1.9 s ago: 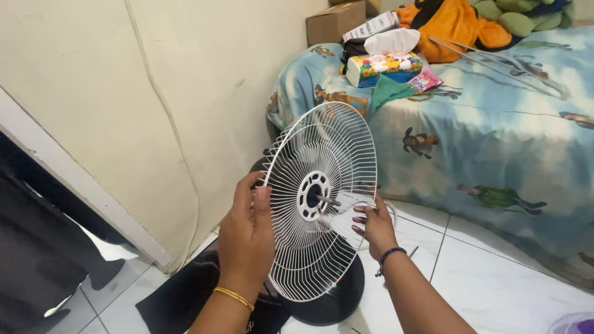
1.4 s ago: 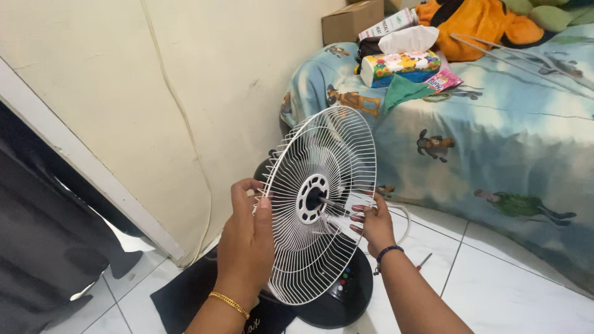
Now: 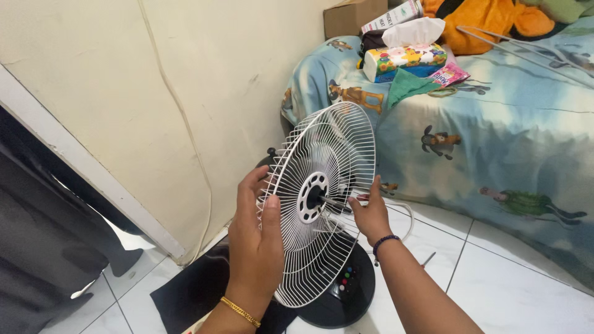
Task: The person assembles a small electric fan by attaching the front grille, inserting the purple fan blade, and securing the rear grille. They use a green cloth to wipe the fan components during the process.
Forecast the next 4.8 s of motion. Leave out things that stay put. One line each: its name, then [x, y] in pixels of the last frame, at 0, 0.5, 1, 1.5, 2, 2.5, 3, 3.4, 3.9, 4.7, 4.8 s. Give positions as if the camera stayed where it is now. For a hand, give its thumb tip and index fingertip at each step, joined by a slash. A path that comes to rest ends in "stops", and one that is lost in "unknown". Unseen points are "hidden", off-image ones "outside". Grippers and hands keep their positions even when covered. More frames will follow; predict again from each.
white wire fan grille: [318, 202] [321, 205] [329, 191] [329, 191] [329, 191] [329, 191] [329, 191] [329, 191] [320, 204] stops
black plastic lock nut: hidden hidden hidden outside outside outside outside [460, 194] [372, 197] [362, 202] [364, 203]
left hand: [271, 196]/[265, 171] [278, 200]/[269, 174] [351, 225]/[333, 183] [554, 293]/[573, 283] outside outside [527, 227]/[526, 218] [414, 166]/[405, 137] [285, 205]/[272, 185] [268, 208]/[268, 158] [266, 212]/[268, 161]
right hand: [349, 200]/[380, 175] [350, 203]/[381, 178] [400, 211]/[414, 194] [585, 279]/[577, 287] outside outside [518, 240]/[528, 226] [396, 205]/[417, 169] [353, 207]/[352, 172] [343, 214]/[349, 181] [342, 214]/[352, 178]

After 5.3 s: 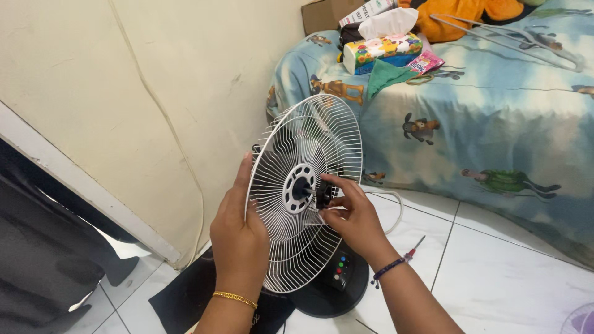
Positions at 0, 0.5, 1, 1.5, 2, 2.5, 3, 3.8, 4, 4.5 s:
black plastic lock nut: [324, 195] [304, 188] stops
right hand: [322, 216]/[321, 177] [303, 208]/[307, 171] [303, 205]/[306, 174] [305, 205]/[304, 174] [305, 205]/[304, 174] [298, 213]/[308, 173] [294, 202]/[313, 182] [296, 212]/[307, 170] [300, 208]/[306, 175] [295, 212]/[308, 171]

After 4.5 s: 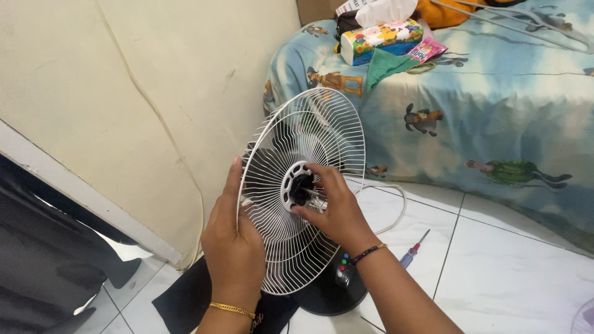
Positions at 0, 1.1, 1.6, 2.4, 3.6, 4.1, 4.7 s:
right hand: [295, 211]/[307, 169] [299, 208]/[302, 172] [298, 207]/[300, 171] [300, 208]/[304, 174] [290, 210]/[306, 169] [347, 192]/[369, 178] [339, 226]/[344, 208]

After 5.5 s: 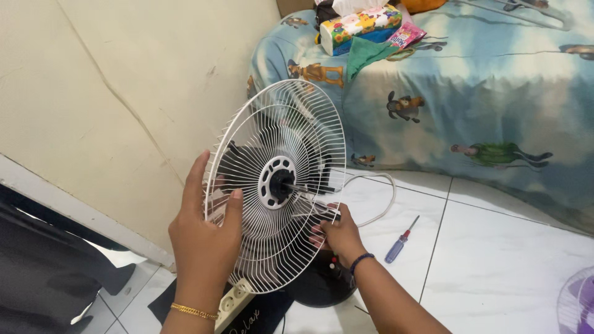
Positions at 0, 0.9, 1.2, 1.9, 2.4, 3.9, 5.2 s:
left hand: [237, 193]/[207, 154] [202, 204]/[196, 158] [203, 209]/[196, 158] [213, 195]/[199, 157] [205, 197]/[196, 159] [206, 212]/[201, 158] [206, 212]/[202, 160]
right hand: [323, 223]/[327, 207] [275, 213]/[286, 170] [273, 208]/[283, 171] stops

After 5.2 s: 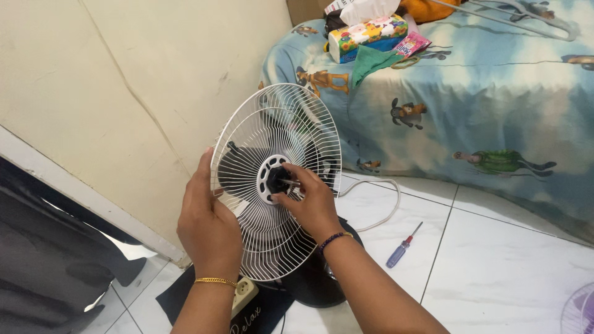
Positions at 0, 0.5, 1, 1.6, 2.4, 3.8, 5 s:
right hand: [274, 198]/[283, 165] [269, 195]/[288, 181] [275, 200]/[285, 170] [272, 193]/[290, 177] [277, 204]/[288, 161] [280, 201]/[292, 169] [273, 200]/[289, 167]

